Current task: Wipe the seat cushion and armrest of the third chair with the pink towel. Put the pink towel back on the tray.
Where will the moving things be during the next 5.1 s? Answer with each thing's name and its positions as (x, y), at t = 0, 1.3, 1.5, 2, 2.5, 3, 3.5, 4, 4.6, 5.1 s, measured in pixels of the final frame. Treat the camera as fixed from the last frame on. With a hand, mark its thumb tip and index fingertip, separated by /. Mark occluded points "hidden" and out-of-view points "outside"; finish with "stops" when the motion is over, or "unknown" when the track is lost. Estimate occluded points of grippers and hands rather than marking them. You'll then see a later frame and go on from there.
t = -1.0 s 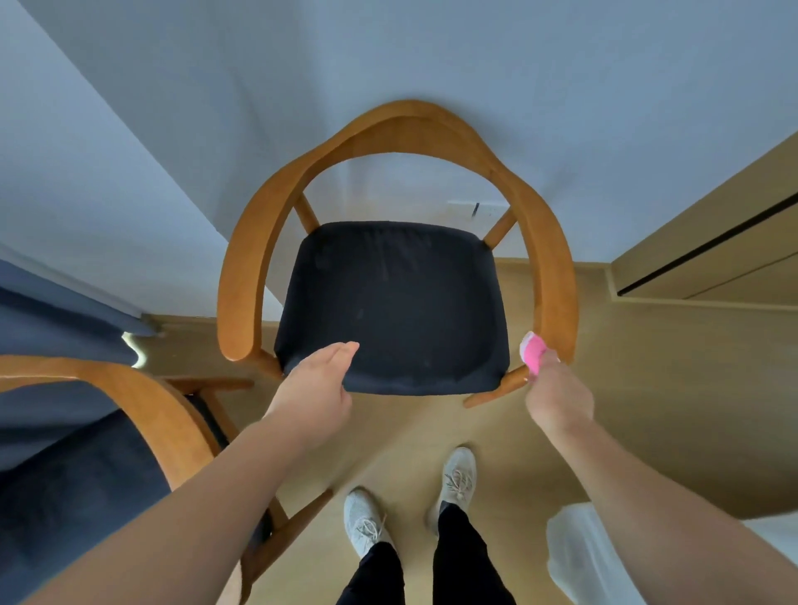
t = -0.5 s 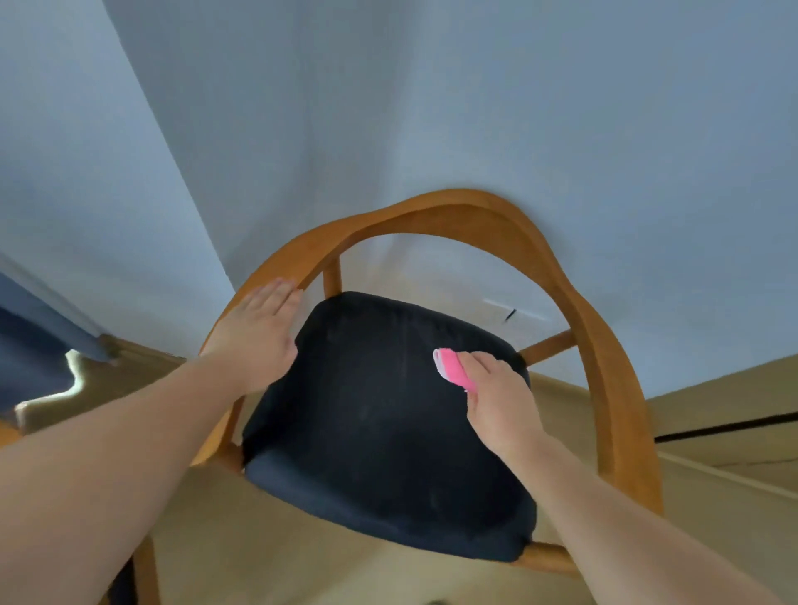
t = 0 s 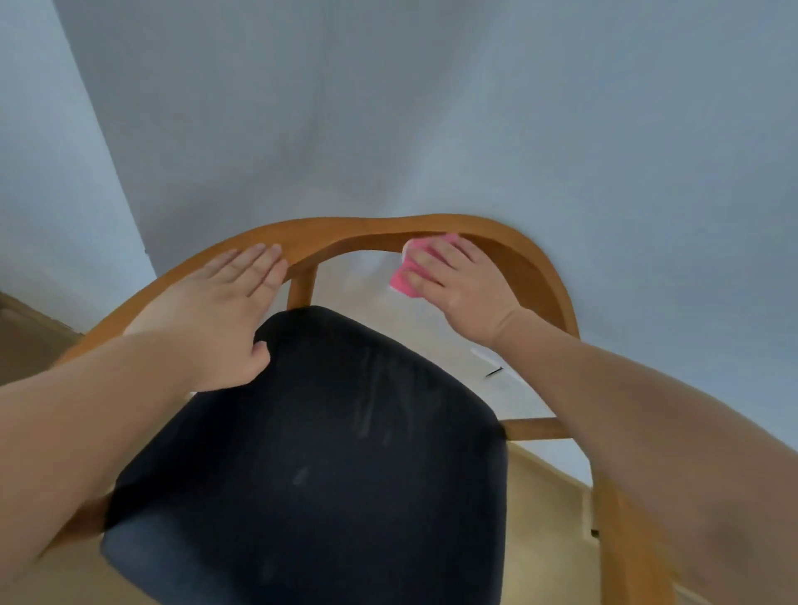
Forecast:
pink towel: (421, 264) (546, 333) (499, 278) (387, 233) (384, 261) hidden hidden hidden hidden hidden
right hand: (443, 291)/(417, 273) (541, 365)/(532, 323) (497, 312)/(485, 272) (391, 276)/(369, 231) (425, 295)/(387, 243) unknown

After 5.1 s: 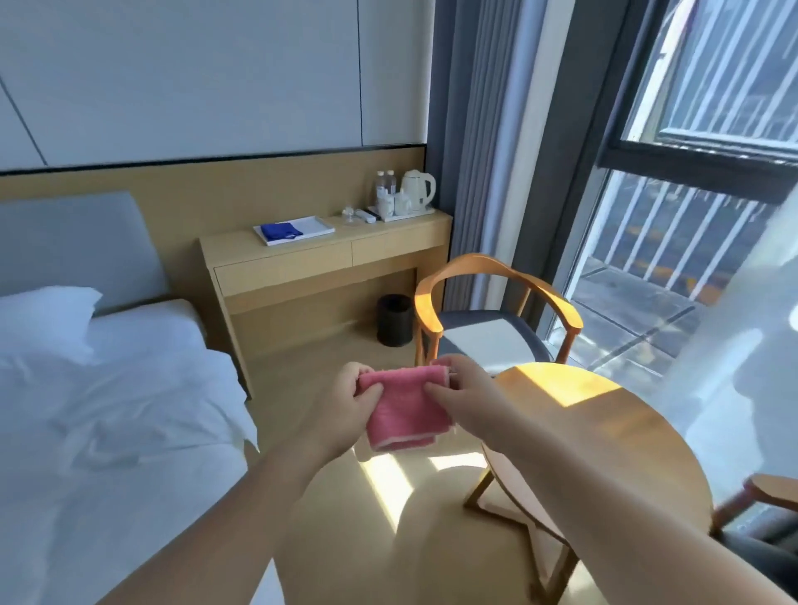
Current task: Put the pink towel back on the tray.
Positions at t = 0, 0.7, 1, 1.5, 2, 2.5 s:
pink towel: (405, 405) (345, 268) (315, 253) (294, 225) (303, 215) (310, 228)
left hand: (380, 378)/(380, 378) (339, 274)/(336, 258) (305, 253)/(301, 237) (282, 227)/(282, 215) (296, 216)/(295, 208) (303, 227)/(300, 225)
right hand: (419, 381)/(420, 368) (360, 267)/(354, 255) (334, 256)/(325, 243) (309, 226)/(304, 217) (316, 214)/(307, 210) (320, 226)/(316, 227)

